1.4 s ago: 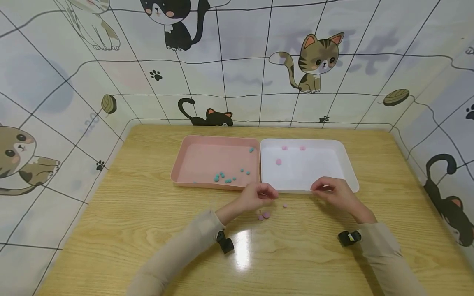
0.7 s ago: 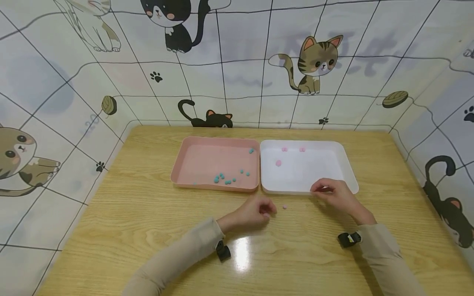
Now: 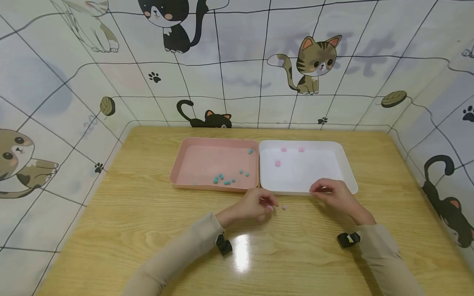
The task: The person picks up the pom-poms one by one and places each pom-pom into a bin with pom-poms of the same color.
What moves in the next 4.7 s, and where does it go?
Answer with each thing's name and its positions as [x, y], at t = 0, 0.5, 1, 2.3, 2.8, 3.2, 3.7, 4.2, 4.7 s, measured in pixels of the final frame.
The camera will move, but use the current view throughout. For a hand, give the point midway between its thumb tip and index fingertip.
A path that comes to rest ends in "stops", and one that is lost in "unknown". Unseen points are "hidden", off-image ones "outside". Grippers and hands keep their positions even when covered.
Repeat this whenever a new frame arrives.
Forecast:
large pink pom-pom: [270, 208] hidden hidden hidden hidden hidden hidden hidden [319, 179]
medium pink pom-pom: [259, 220] [259, 220] [259, 220] [259, 220] [259, 220] [260, 219] [261, 218] [261, 217] [272, 201]
left hand: [277, 208] [288, 180] [296, 164] [291, 175] [277, 200] [270, 214] [267, 219] [266, 218] [278, 202]

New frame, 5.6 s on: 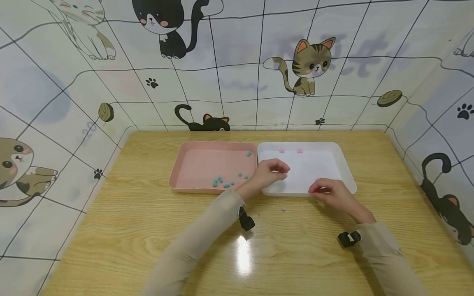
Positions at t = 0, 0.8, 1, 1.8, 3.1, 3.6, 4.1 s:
tiny pink pom-pom: [283, 209] [283, 209] [283, 209] hidden hidden hidden [298, 206]
left hand: [291, 172] [296, 171] [296, 176] [295, 205] [291, 213] [295, 214] [303, 207]

